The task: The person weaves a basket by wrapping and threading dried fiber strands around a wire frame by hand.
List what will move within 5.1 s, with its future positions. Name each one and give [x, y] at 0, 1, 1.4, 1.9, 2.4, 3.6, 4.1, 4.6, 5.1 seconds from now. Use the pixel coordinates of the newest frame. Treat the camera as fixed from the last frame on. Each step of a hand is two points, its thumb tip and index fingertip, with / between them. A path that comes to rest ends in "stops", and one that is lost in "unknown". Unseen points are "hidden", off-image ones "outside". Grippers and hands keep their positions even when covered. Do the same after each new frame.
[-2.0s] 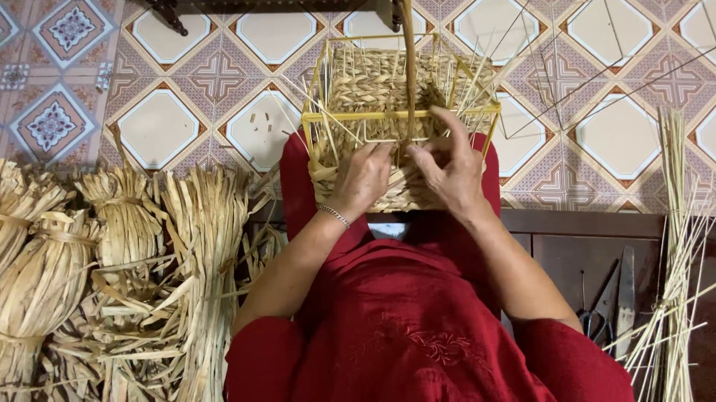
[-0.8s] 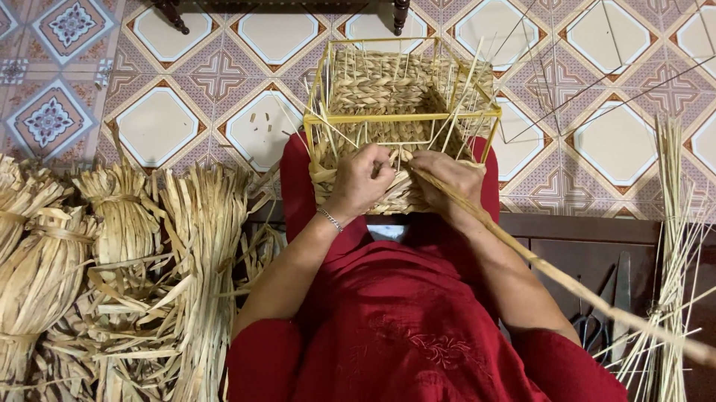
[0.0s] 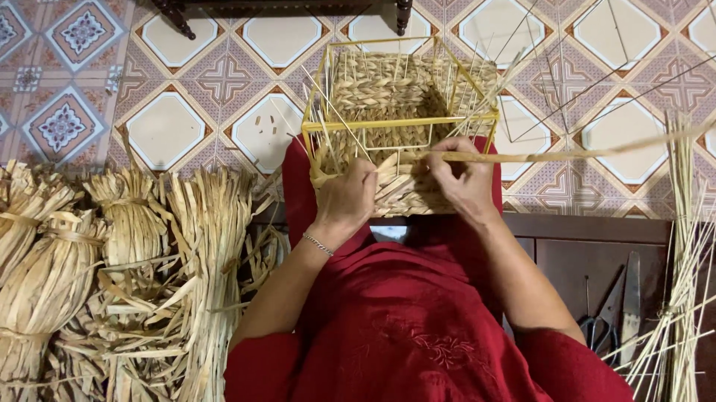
woven basket with yellow wire frame: [401, 125] [408, 122] [408, 123] [408, 124] [409, 122] [417, 120] [418, 122] [419, 121] [428, 121]
long dried fiber strand: [548, 155] [520, 168] [473, 181] [342, 175] [314, 191] [265, 186] [281, 122] [276, 179] [346, 189]
long dried fiber strand: hidden [341, 223] [362, 210] [330, 235] [330, 235] [266, 234] [385, 250] [341, 236] [337, 237]
left hand: [370, 172]/[370, 177] [329, 190]/[332, 186] [357, 196]/[350, 189] [280, 202]/[283, 200] [232, 200]/[248, 211] [393, 161]/[386, 151] [407, 198]/[406, 191] [355, 172]/[344, 171] [347, 195]/[334, 191]
right hand: [429, 156]/[430, 153] [445, 151]/[447, 151] [421, 161]/[425, 152] [444, 150]/[445, 150] [441, 158]/[453, 140] [415, 165]/[412, 160] [402, 163]/[405, 158] [394, 159]/[401, 164] [412, 161]/[418, 162]

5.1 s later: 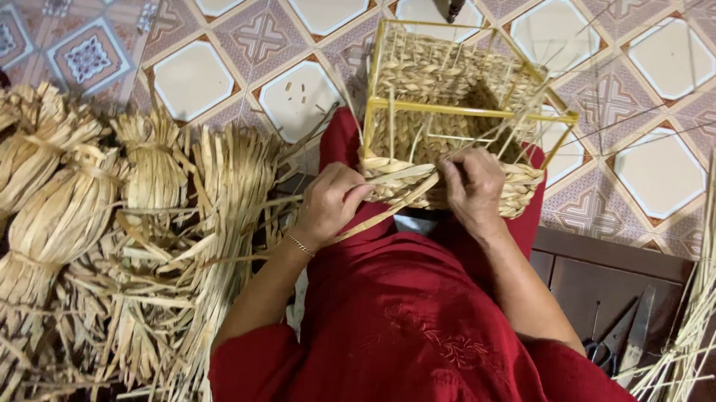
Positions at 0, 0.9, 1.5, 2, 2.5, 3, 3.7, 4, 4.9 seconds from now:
woven basket with yellow wire frame: [461, 121] [448, 127] [446, 119] [450, 121] [451, 129] [458, 132] [460, 132] stops
long dried fiber strand: [369, 182] [330, 178] [339, 168] [296, 171] [300, 182] [289, 189] [280, 242] [275, 235] [264, 223]
long dried fiber strand: [356, 229] [330, 245] [334, 237] [384, 216] [375, 216] [261, 114] [315, 149] [293, 144] [339, 191]
dried fiber strand with pale end: hidden hidden [290, 127] [284, 199] [286, 215] [274, 230] [273, 263] [309, 246] [241, 228]
left hand: [370, 187]/[358, 183] [208, 168]/[210, 172] [269, 142]/[283, 133] [410, 165]/[412, 164] [361, 227]/[368, 215] [390, 183]/[398, 171] [415, 192]/[412, 189] [377, 166]/[366, 150] [329, 196]/[327, 193]
right hand: [439, 160]/[445, 161] [443, 162]/[450, 164] [439, 168]/[447, 167] [436, 171]/[443, 177] [414, 171]/[419, 167] [426, 169]/[421, 167] [423, 161]/[415, 169] [414, 168]/[417, 175] [403, 172]/[399, 162]

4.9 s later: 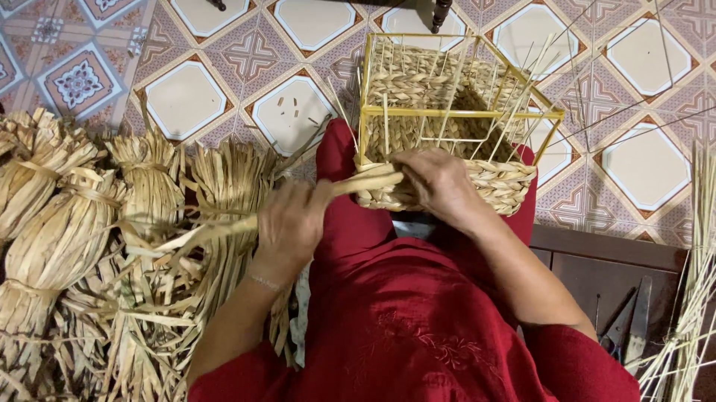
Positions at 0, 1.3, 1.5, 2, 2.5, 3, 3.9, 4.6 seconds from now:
long dried fiber strand: [263, 221] [267, 232] [267, 231] [266, 209] [334, 69] [379, 49] [326, 184] [326, 164]
long dried fiber strand: [336, 188] [300, 165] [310, 169] [303, 166] [291, 182] [288, 184] [322, 163] [296, 135]
dried fiber strand with pale end: [241, 227] [245, 235] [245, 236] [244, 213] [321, 51] [417, 53] [331, 181] [335, 165]
left hand: [326, 193]/[324, 191] [353, 162]/[345, 142] [346, 161]/[338, 153] [343, 191]/[336, 186] [368, 148]/[368, 138] [370, 148]/[383, 125] [303, 147]/[308, 150] [320, 164]/[313, 161]
right hand: [397, 168]/[393, 158] [394, 164]/[401, 168] [400, 153]/[405, 161] [382, 167]/[377, 155] [393, 149]/[398, 140] [358, 182]/[378, 159] [388, 153]/[385, 143] [387, 164]/[381, 150]

